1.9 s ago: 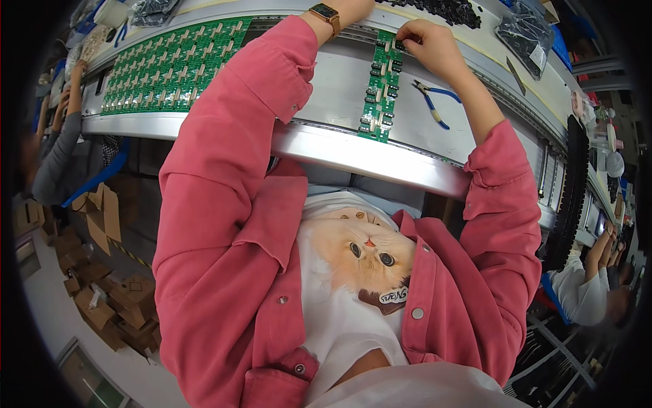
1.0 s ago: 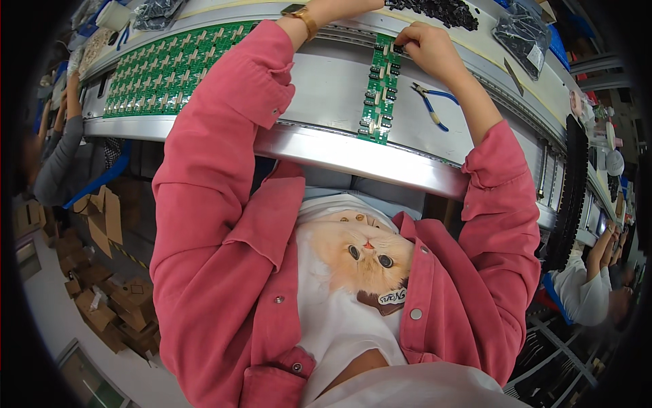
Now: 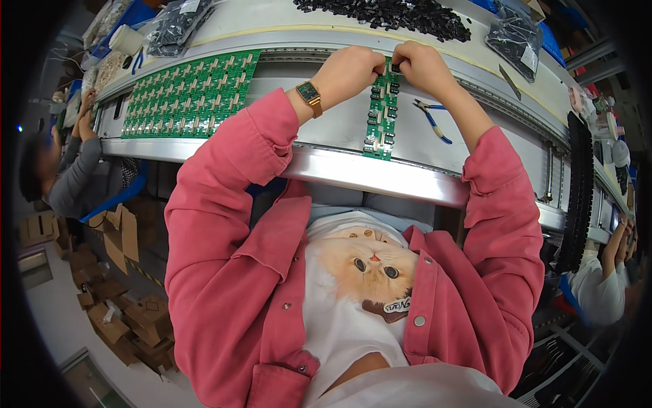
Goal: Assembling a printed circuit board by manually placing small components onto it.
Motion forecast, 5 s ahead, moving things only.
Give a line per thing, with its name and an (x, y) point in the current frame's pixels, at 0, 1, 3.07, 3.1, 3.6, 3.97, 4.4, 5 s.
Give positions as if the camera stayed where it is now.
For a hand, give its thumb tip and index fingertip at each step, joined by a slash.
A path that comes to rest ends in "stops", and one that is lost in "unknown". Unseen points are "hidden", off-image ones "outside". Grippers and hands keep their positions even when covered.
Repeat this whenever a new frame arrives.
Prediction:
green circuit board strip: (384, 108) (360, 110) (593, 198) (595, 195) hidden hidden hidden hidden
green circuit board strip: (234, 90) (234, 90) (234, 90) (234, 90) (234, 90) (230, 97) (249, 86) (397, 104)
left hand: (371, 74)/(373, 70) (308, 138)/(307, 126) (427, 110)/(428, 105) (424, 108)/(426, 103) (276, 123)/(277, 116) (226, 131)/(224, 126) (233, 141)/(230, 135) (341, 13)/(342, 12)
right hand: (404, 63)/(398, 64) (347, 93)/(363, 56) (604, 180)/(609, 192) (605, 177)/(611, 188) (287, 104)/(276, 91) (201, 99)/(205, 102) (224, 83)/(226, 86) (403, 101)/(405, 108)

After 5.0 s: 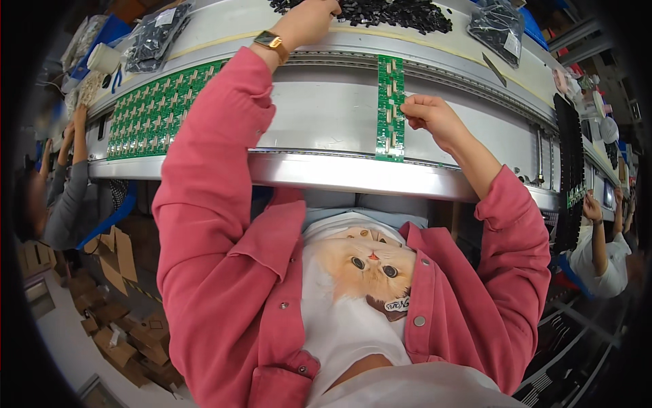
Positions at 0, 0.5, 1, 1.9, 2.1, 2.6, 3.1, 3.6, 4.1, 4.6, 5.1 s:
small black component: hidden hidden hidden hidden hidden hidden hidden (406, 152) (413, 146) (385, 143) (384, 150)
left hand: (330, 17)/(331, 16) (360, 19)/(353, 20) (352, 31)/(344, 31) (379, 80)/(381, 72) (371, 102)/(372, 99) (375, 144)/(380, 141) (365, 148)/(371, 145) (368, 145)/(372, 142) (359, 106)/(363, 99) (347, 46)/(345, 47) (340, 47)/(336, 48)
right hand: (402, 108)/(404, 115) (410, 114)/(412, 121) (401, 123)/(403, 130) (407, 42)/(409, 43) (395, 36)/(399, 38) (403, 60)/(399, 60) (409, 156)/(404, 150) (405, 155)/(397, 145) (408, 150)/(400, 140) (374, 154)/(367, 147) (366, 161)/(359, 157)

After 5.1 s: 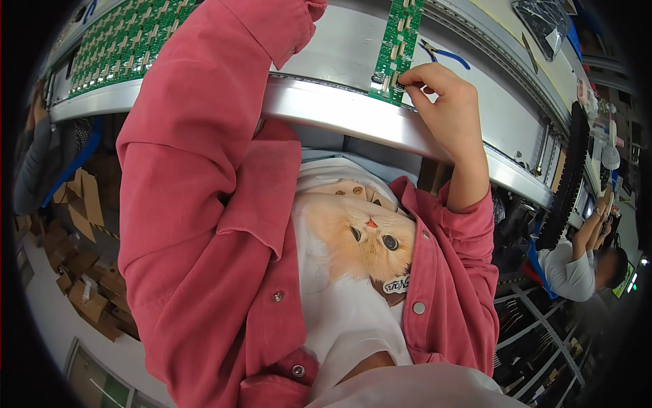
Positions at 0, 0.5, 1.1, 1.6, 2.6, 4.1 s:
small black component: hidden hidden (420, 56) (407, 75) hidden (396, 77)
small black component: hidden hidden hidden hidden (445, 18) (431, 75)
left hand: outside outside (450, 74)/(461, 70) (437, 86)/(452, 83) (423, 90)/(429, 90) outside
right hand: (413, 88)/(404, 80) (464, 44)/(454, 30) outside outside (465, 30)/(460, 24) (448, 81)/(439, 69)

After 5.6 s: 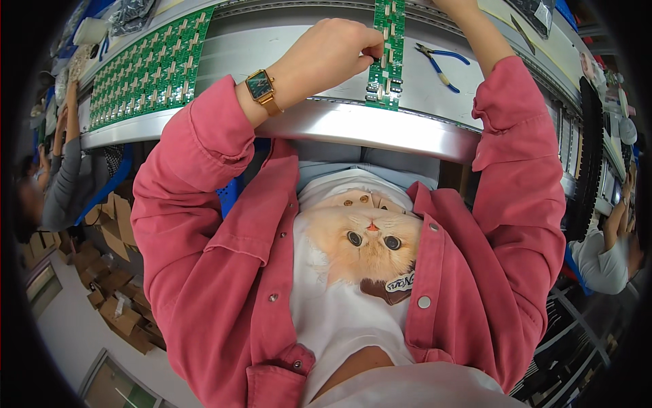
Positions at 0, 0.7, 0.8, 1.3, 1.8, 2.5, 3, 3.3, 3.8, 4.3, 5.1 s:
small black component: (375, 58) (379, 61) (377, 62) (362, 67) stops
small black component: hidden hidden hidden hidden (394, 46) (393, 60) stops
small black component: hidden hidden hidden hidden hidden hidden hidden (384, 11) (367, 66) (364, 65) (360, 64)
left hand: (366, 58)/(372, 51) (373, 57)/(374, 56) (372, 57)/(372, 56) (366, 9)/(367, 4) outside outside outside (361, 14)/(374, 9) (350, 69)/(355, 65) (354, 70)/(354, 68) outside
right hand: outside outside outside (405, 14)/(400, 8) (396, 50)/(388, 43) (394, 60)/(387, 57) (397, 47)/(388, 43) outside outside outside (385, 58)/(375, 51)

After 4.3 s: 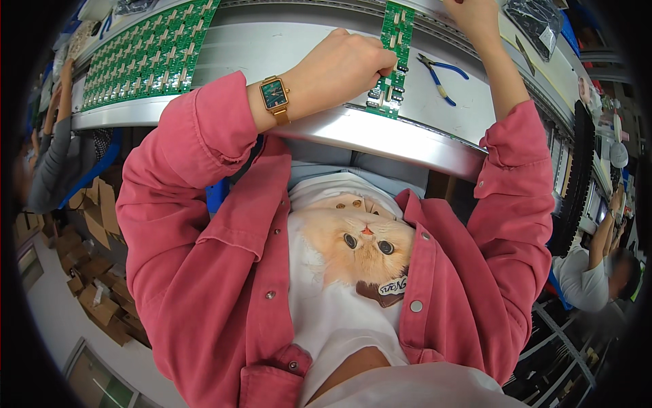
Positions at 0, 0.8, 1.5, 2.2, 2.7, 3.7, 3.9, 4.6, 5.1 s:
small black component: hidden hidden hidden outside (376, 33) (377, 41) stops
small black component: hidden hidden hidden hidden hidden hidden (412, 19) (404, 31) (399, 43)
left hand: (375, 71)/(376, 69) outside outside (380, 7)/(387, 8) (367, 35)/(370, 36) (374, 8)/(373, 7) outside outside outside
right hand: (460, 12)/(456, 9) (406, 63)/(397, 55) (405, 68)/(398, 63) (445, 13)/(439, 8) (446, 1)/outside (415, 9)/(405, 3) (407, 19)/(399, 11) (404, 41)/(396, 32) (403, 47)/(392, 39)

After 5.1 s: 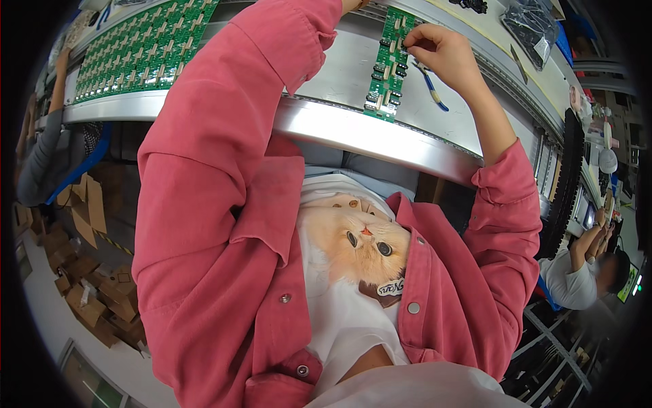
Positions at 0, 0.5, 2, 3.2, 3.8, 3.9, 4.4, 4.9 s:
left hand: outside outside (386, 42)/(391, 42) (389, 46)/(392, 45) outside outside outside outside
right hand: (414, 50)/(404, 41) (422, 41)/(413, 38) (431, 18)/(423, 9) (428, 28)/(419, 18) (429, 34)/(418, 24) (429, 34)/(419, 25) (426, 37)/(418, 30) (428, 36)/(419, 31)

